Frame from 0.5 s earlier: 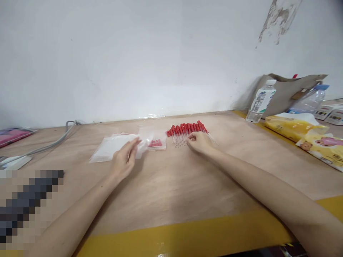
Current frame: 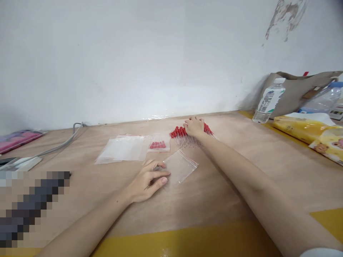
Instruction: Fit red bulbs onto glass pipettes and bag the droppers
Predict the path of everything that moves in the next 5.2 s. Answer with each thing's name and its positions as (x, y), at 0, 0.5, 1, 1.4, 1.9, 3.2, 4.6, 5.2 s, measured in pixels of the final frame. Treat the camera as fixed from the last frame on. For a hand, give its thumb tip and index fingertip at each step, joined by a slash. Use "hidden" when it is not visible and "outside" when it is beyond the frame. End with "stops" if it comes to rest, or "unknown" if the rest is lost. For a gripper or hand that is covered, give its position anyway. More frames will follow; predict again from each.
clear zip bag: (178, 168) (182, 169) (182, 166) (182, 168) (182, 167) (185, 171) (182, 167) (183, 167)
glass dropper with red bulb: hidden (192, 130) (208, 141) (212, 147) (198, 166) (185, 175) stops
glass dropper with red bulb: hidden (194, 131) (209, 153) (209, 153) hidden (209, 152) (186, 168) (183, 168)
left hand: (166, 180)/(173, 174) (165, 181)/(173, 173) (168, 176)/(173, 170) (166, 175)/(173, 170) (167, 179)/(173, 167) (170, 182)/(177, 174) (170, 179)/(175, 165) (169, 177)/(173, 165)
right hand: (186, 124)/(185, 125) (190, 120)/(190, 122) (216, 130)/(217, 136) (221, 134)/(221, 137) (205, 163)/(205, 161) (214, 152)/(214, 152) (199, 165)/(197, 162) (203, 145)/(200, 145)

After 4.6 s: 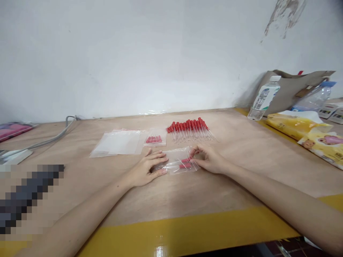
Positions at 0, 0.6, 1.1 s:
right hand: (194, 159)/(192, 156) (198, 140)/(195, 140) (190, 127)/(192, 130)

